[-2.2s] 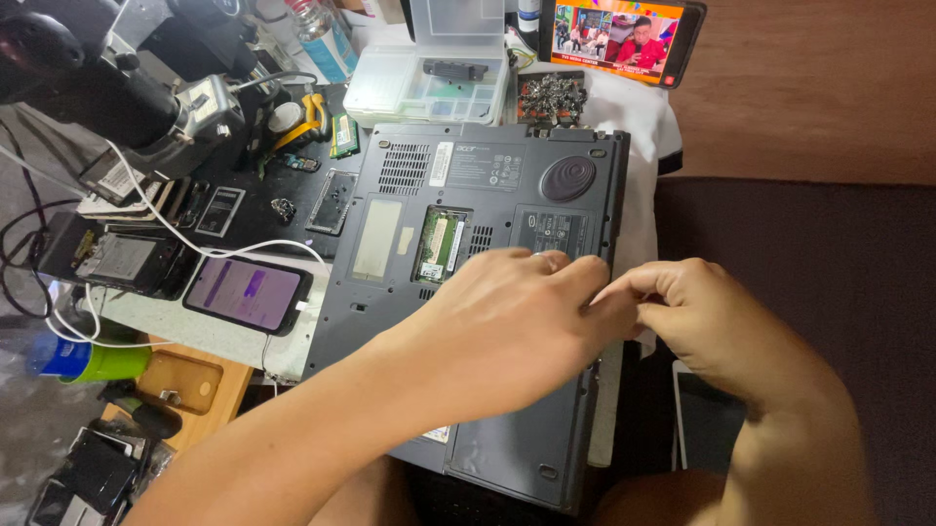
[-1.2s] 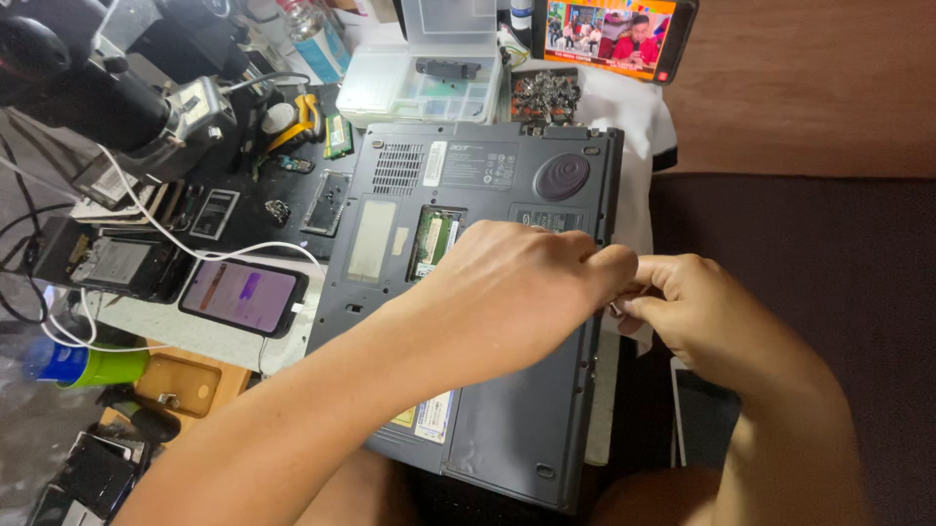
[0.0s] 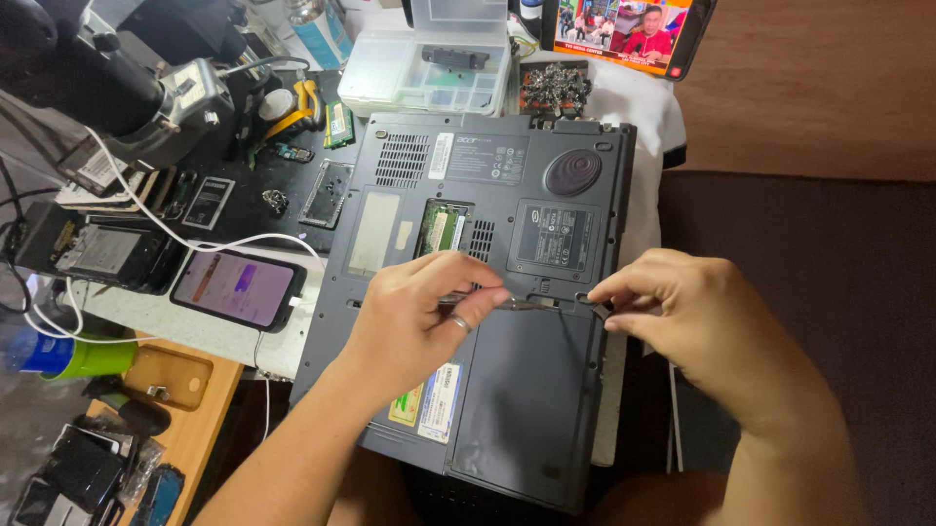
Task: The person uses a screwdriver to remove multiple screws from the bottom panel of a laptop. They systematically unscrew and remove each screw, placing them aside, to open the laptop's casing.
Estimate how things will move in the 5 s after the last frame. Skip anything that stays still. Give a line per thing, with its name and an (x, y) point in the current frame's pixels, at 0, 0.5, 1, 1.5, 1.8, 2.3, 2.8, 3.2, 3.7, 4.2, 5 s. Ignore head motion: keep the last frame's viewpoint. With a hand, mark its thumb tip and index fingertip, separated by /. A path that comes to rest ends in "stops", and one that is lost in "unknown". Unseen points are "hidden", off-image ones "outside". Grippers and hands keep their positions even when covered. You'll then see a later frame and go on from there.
precision screwdriver with metal shaft: (500, 301) (485, 301) (491, 305) (490, 304) (489, 306) (487, 304) (488, 305) (505, 324) (585, 361) (539, 284) (531, 279)
left hand: (501, 297)/(489, 288) (484, 287)/(478, 282) (489, 290)/(481, 287) (487, 290)/(480, 287) (488, 292)/(481, 286) (486, 291)/(480, 288) (487, 291)/(481, 287) (490, 330)/(489, 310) (573, 333)/(584, 321) (546, 283)/(552, 260) (541, 284)/(551, 261)
right hand: (604, 324)/(590, 300) (610, 316)/(612, 301) (597, 324)/(603, 297) (598, 312)/(604, 295) (599, 314)/(609, 292) (605, 313)/(616, 299) (588, 321)/(598, 301) (595, 315)/(603, 299) (615, 327)/(604, 311) (605, 312)/(597, 300) (588, 287)/(588, 263)

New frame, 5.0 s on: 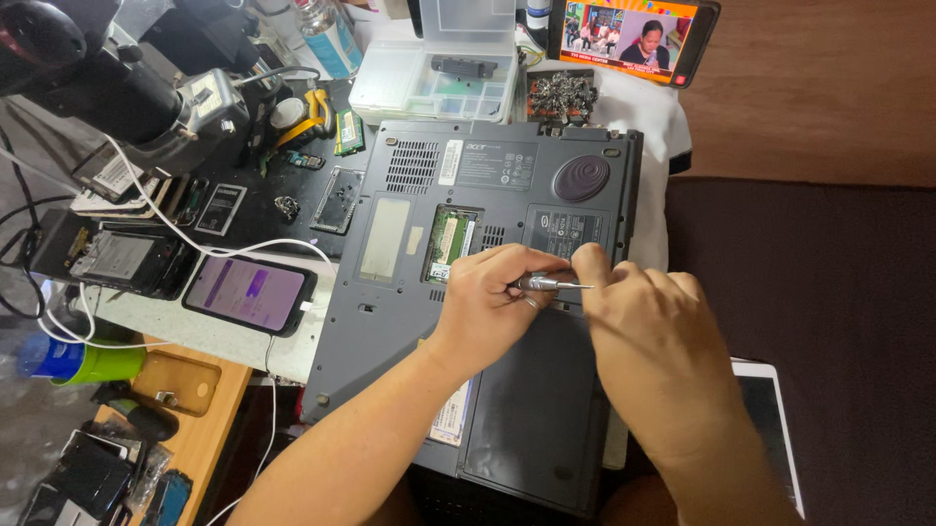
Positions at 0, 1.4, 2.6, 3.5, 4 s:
left hand: (549, 288)/(558, 265) (555, 282)/(559, 261) (558, 282)/(560, 263) (559, 291)/(566, 269) (565, 299)/(571, 271)
right hand: (596, 291)/(596, 267) (618, 286)/(599, 254) (611, 281)/(594, 260) (606, 313)/(607, 268) (614, 311)/(612, 270)

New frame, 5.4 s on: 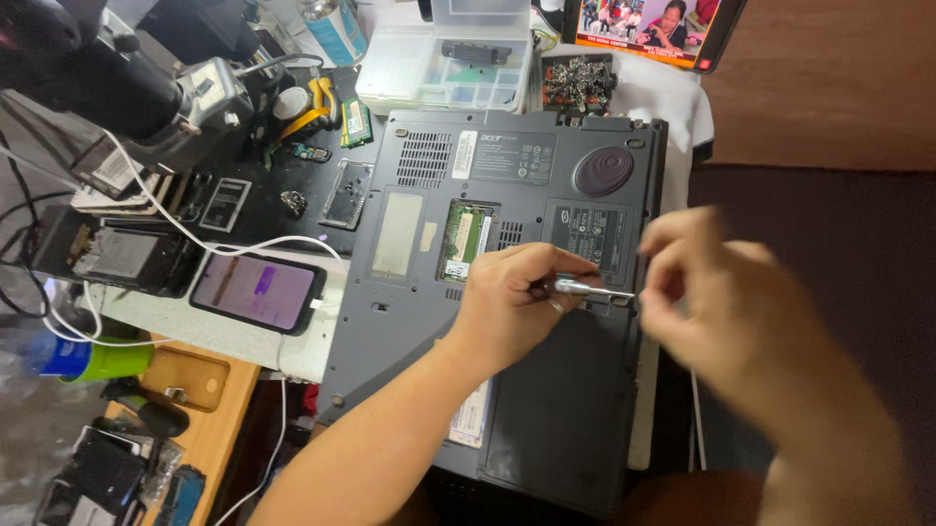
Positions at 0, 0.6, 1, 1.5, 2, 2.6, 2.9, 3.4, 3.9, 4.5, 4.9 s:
precision screwdriver with metal shaft: (572, 288) (555, 290) (541, 273) (546, 271) (552, 261) (590, 363) (612, 362) hidden hidden hidden hidden
small dark metal piece: hidden hidden hidden (591, 263) (703, 211) (778, 240) hidden hidden hidden hidden hidden
left hand: (582, 288)/(583, 266) (587, 271)/(572, 267) (575, 259)/(569, 258) (578, 269)/(573, 251) (536, 290)/(552, 254) (565, 404)/(572, 384) (579, 416)/(569, 406) (597, 403)/(592, 390) (634, 390)/(618, 386) (649, 396)/(633, 388) (595, 410)/(588, 397)
right hand: (645, 291)/(660, 246) (522, 95)/(523, 57) (630, 66)/(644, 47) (609, 277)/(595, 248) (697, 222)/(702, 204) (800, 211)/(775, 209) (635, 342)/(643, 336) (611, 357)/(636, 358) (621, 349)/(635, 349) (631, 352)/(644, 357) (628, 351)/(639, 356)

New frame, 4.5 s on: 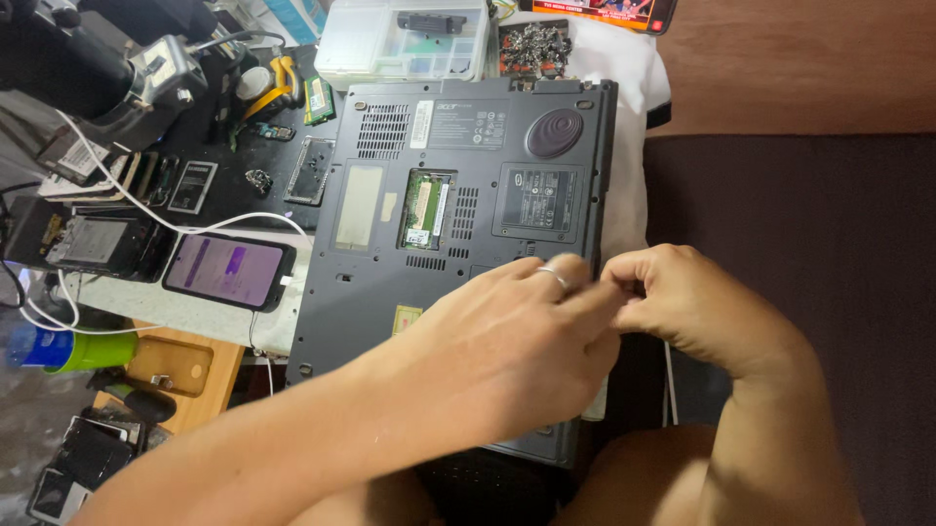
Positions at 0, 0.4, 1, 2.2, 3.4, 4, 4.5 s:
left hand: (602, 349)/(587, 343) (557, 368)/(550, 357) (530, 351)/(524, 332) (525, 401)/(522, 377) (599, 371)/(573, 358) (585, 388)/(558, 352) (586, 374)/(586, 353)
right hand: (599, 317)/(612, 322) (596, 316)/(607, 321) (598, 326)/(603, 324) (593, 327)/(610, 329) (598, 325)/(610, 332) (603, 325)/(603, 324) (598, 321)/(573, 316)

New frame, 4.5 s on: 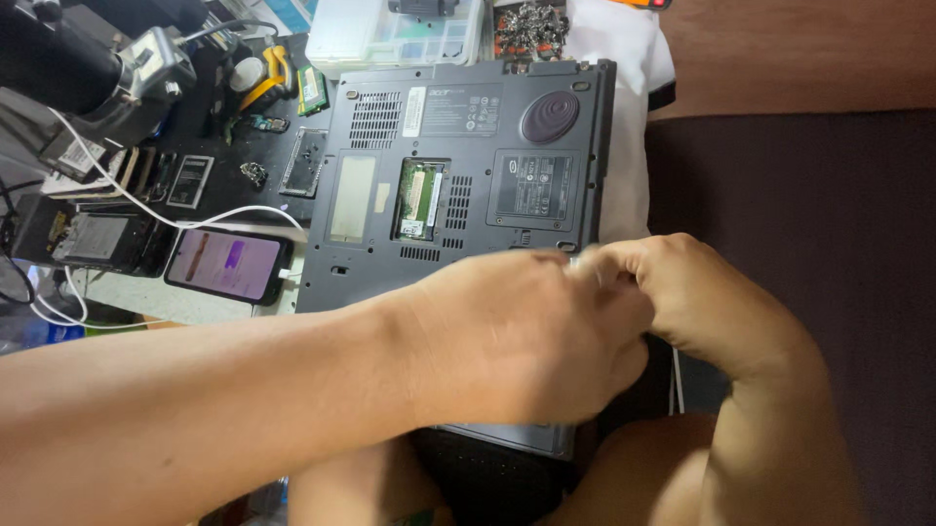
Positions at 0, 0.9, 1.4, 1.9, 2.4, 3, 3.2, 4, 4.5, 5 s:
precision screwdriver with metal shaft: hidden hidden hidden hidden hidden (497, 293) (504, 304) (536, 328) (551, 329) (550, 325)
left hand: (583, 365)/(583, 344) (546, 356)/(558, 329) (540, 348)/(564, 314) (535, 324)/(560, 283) (521, 358)/(537, 324) (478, 293)/(472, 288) (476, 317)/(477, 304) (504, 365)/(509, 332) (519, 389)/(532, 342) (512, 406)/(521, 350)
right hand: (599, 310)/(573, 305) (584, 308)/(585, 306) (580, 310)/(603, 314) (567, 314)/(581, 314) (563, 322)/(585, 317) (564, 327)/(589, 324) (565, 329)/(584, 316) (560, 339)/(583, 320) (569, 341)/(593, 328) (574, 339)/(590, 327)

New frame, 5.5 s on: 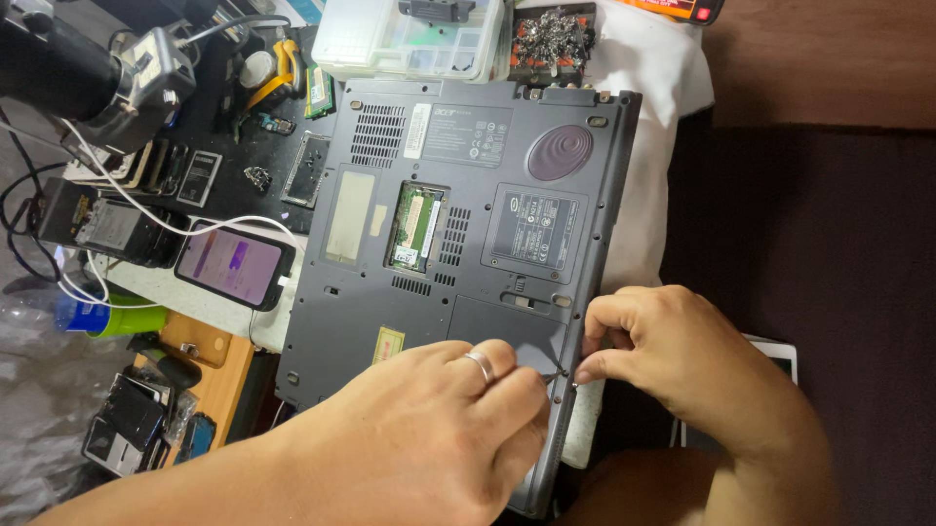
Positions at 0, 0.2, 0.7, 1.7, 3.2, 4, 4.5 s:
left hand: (487, 486)/(495, 429) (497, 484)/(500, 423) (504, 483)/(563, 388) (532, 441)/(552, 389) (538, 434)/(561, 386) (518, 452)/(548, 392) (526, 445)/(542, 405)
right hand: (569, 374)/(591, 364) (567, 370)/(588, 360) (572, 365)/(589, 346) (572, 357)/(587, 342) (594, 349)/(584, 338) (575, 362)/(589, 347) (588, 359)/(592, 349)

